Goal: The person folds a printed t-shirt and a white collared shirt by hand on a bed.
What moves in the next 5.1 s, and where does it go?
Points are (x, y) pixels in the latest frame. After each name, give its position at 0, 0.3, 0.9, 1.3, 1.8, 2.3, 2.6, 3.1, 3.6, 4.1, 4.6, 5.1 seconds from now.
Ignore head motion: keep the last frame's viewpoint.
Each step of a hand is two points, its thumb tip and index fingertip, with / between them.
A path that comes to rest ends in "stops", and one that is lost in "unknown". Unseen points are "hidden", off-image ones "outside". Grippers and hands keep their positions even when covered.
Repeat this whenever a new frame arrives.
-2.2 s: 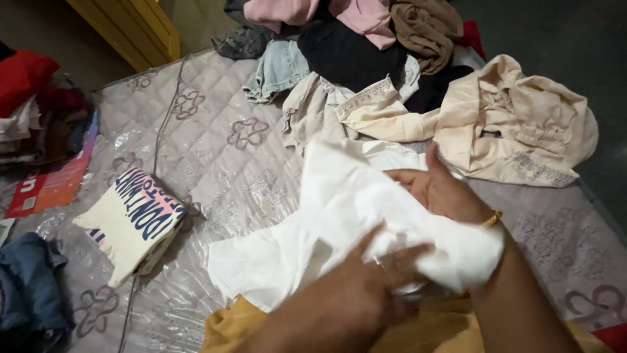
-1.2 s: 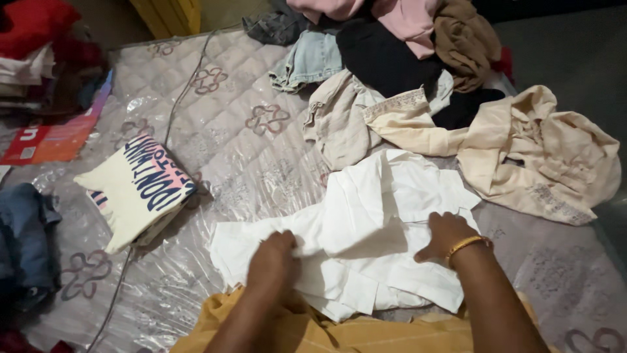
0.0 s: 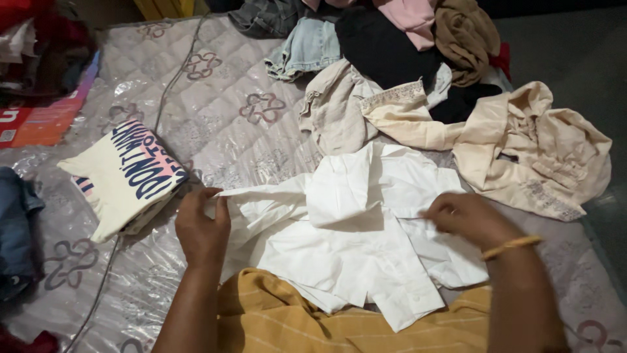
white collared shirt: (353, 230) (351, 230) (360, 223) (356, 220) (357, 224) (356, 225) (362, 225) (360, 230) (361, 230) (362, 224) (352, 216) (352, 212)
left hand: (222, 198)/(217, 192) (222, 198)/(214, 195) (218, 196)/(211, 193) (229, 194)/(208, 173) (258, 210)/(231, 190) (234, 204)/(234, 185) (254, 206)/(222, 170) (275, 237)/(273, 229) (272, 223)/(269, 219) (287, 223)/(282, 212) (288, 205)/(297, 198) (193, 184)/(209, 171)
right hand: (425, 217)/(431, 224) (398, 256)/(412, 247) (610, 179)/(581, 171) unknown

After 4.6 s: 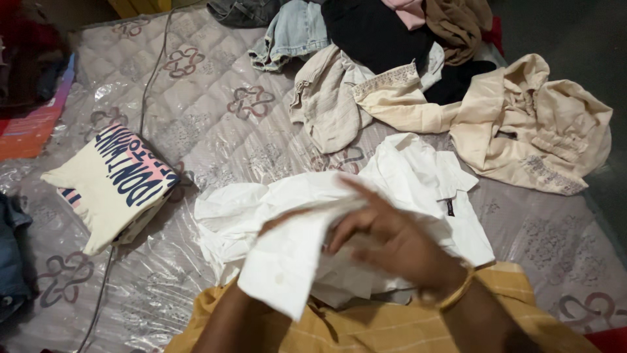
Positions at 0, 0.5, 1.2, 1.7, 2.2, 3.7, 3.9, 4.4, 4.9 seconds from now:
white collared shirt: (343, 211) (343, 206) (347, 206) (336, 209) (346, 211) (351, 245) (355, 244) (349, 242) (334, 251)
left hand: (275, 205)/(285, 196) (173, 190)/(190, 175) (249, 228)/(232, 208) (194, 202)/(188, 204) (215, 244)/(201, 247) (248, 241)/(239, 227) (249, 223)/(250, 218) (216, 210)/(233, 216) (187, 201)/(233, 198)
right hand: (355, 243)/(348, 184) (441, 173)/(452, 159) (441, 193)/(469, 181) (462, 184)/(467, 174) (466, 210)/(492, 211) (445, 214)/(454, 194) (387, 193)/(389, 176) (246, 168)/(247, 136) (243, 134)/(244, 122)

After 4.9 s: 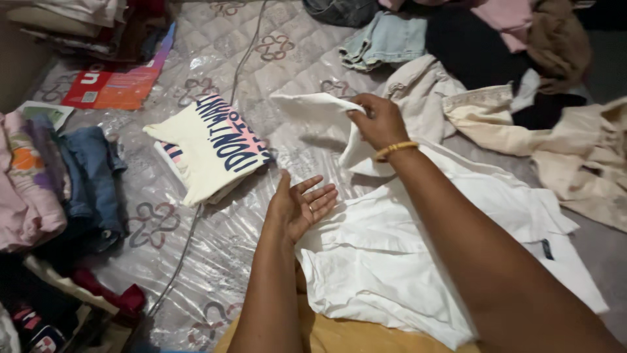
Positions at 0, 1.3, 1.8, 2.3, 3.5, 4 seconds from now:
white collared shirt: (416, 245) (439, 243) (440, 250) (435, 248) (435, 249) (442, 249)
left hand: (282, 172)/(319, 178) (291, 173)/(303, 167) (320, 189)/(313, 191) (306, 190)/(306, 185) (307, 174)/(299, 170) (363, 186)/(347, 181)
right hand: (348, 120)/(350, 109) (506, 189)/(491, 177) (498, 194)/(491, 190) (472, 196)/(470, 196) (429, 227)/(430, 234) (429, 222)/(430, 213)

